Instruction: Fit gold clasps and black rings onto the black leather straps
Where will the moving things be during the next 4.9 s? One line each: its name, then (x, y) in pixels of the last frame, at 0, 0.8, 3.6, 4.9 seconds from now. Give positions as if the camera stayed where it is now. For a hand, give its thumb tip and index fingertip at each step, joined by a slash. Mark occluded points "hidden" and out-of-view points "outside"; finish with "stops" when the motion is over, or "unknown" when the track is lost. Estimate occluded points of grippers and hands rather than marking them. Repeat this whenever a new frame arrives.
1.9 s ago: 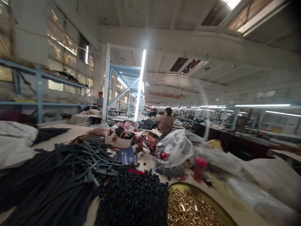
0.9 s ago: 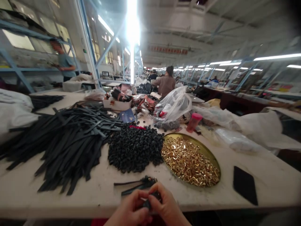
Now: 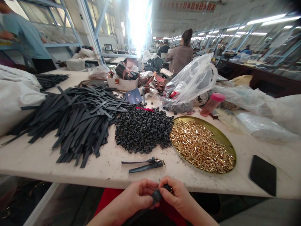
left hand: (156, 204)/(161, 190) (157, 200)/(160, 211) (147, 176)/(148, 180) (150, 174)/(152, 173)
right hand: (159, 191)/(159, 195) (160, 195)/(157, 196) (149, 163)/(146, 162) (162, 156)/(161, 154)

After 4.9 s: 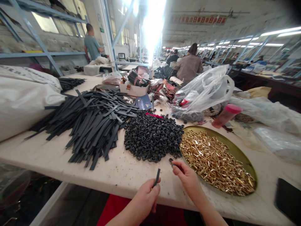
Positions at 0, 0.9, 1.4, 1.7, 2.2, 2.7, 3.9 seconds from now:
black leather strap: (157, 179) (158, 201) (156, 197) (164, 181) (163, 187) (171, 181) (163, 180)
black ring: (171, 161) (169, 177) (169, 174) (169, 177) (166, 184) (167, 187) hidden
left hand: (161, 185)/(162, 184) (164, 189)/(164, 191) (162, 183)/(163, 187) (162, 184)/(162, 188) (162, 188)/(161, 195) (165, 189)/(165, 179) (167, 179)/(168, 182)
right hand: (173, 167)/(172, 164) (171, 172)/(165, 172) (171, 173)/(170, 171) (172, 176)/(169, 172) (170, 181)/(165, 178) (170, 184)/(167, 181) (186, 157)/(186, 162)

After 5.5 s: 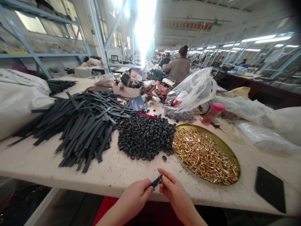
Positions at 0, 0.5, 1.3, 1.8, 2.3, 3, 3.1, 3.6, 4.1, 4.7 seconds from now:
black leather strap: (155, 183) (157, 182) (157, 183) (158, 181) (162, 182) (152, 164) (154, 168) (151, 183) (148, 180) (158, 181)
gold clasp: (160, 178) (155, 183) (152, 185) (156, 188) hidden hidden hidden hidden (152, 179) (165, 182)
black ring: (164, 158) (164, 158) (164, 158) (164, 158) (164, 158) (160, 161) (159, 166) (154, 180) hidden hidden
left hand: (152, 188)/(151, 196) (152, 190)/(155, 195) (156, 192)/(155, 193) (156, 188)/(155, 192) (158, 190)/(153, 194) (154, 167)/(153, 175) (156, 169)/(155, 177) (152, 184)/(155, 176) (151, 182)/(149, 179) (156, 190)/(158, 184)
right hand: (162, 176)/(158, 170) (156, 184)/(153, 178) (153, 188)/(153, 188) (159, 182)/(157, 187) (157, 187)/(161, 189) (161, 160)/(161, 164) (163, 163)/(162, 168) (157, 178)/(155, 177) (155, 177)/(151, 181) (157, 181)/(157, 182)

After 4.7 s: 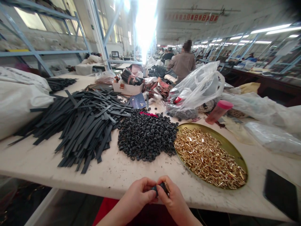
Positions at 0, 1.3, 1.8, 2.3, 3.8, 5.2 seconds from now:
black leather strap: (158, 189) hidden (159, 177) stops
black leather strap: hidden hidden (155, 196) (152, 187) (153, 175) (159, 165)
gold clasp: (166, 187) hidden (171, 173) stops
left hand: (156, 196)/(159, 189) (102, 145)/(102, 142) (138, 185)/(142, 182) (153, 183)/(155, 177) (153, 180)/(156, 182) (159, 168)/(158, 175)

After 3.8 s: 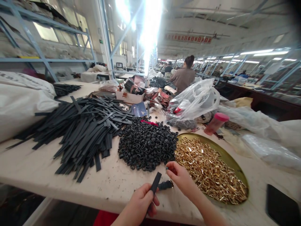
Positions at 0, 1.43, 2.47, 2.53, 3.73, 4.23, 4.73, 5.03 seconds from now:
black leather strap: (155, 185) (161, 174) (154, 184) (153, 185) (160, 196) (161, 193) (162, 198) (162, 196)
gold clasp: hidden (177, 154) (159, 176) (158, 177) (153, 199) (155, 198) (157, 200) (156, 197)
left hand: (155, 190)/(158, 193) (162, 177)/(160, 185) (153, 186)/(151, 194) (155, 187)/(152, 194) (157, 202)/(155, 211) (158, 202)/(159, 211) (158, 204)/(158, 211) (161, 203)/(156, 207)
right hand: (168, 171)/(165, 168) (179, 156)/(177, 158) (162, 176)/(160, 174) (162, 179)/(161, 173) (157, 200)/(156, 200) (158, 196)/(158, 200) (158, 197)/(162, 200) (158, 194)/(161, 198)

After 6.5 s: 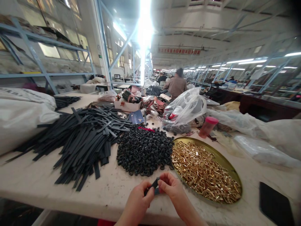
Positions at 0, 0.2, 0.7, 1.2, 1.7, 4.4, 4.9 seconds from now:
black leather strap: (152, 186) (151, 189) (151, 190) (148, 204) (149, 207) (150, 193) hidden
gold clasp: hidden hidden (152, 190) (158, 193) (164, 196) hidden hidden
left hand: (154, 188)/(154, 195) (152, 190)/(152, 197) (152, 193)/(155, 189) (151, 202)/(149, 198) (154, 209)/(153, 211) (146, 196)/(147, 200) (108, 151)/(110, 148)
right hand: (158, 181)/(160, 182) (157, 183)/(155, 183) (156, 184)/(155, 186) (157, 196)/(153, 197) (159, 197)/(160, 205) unknown

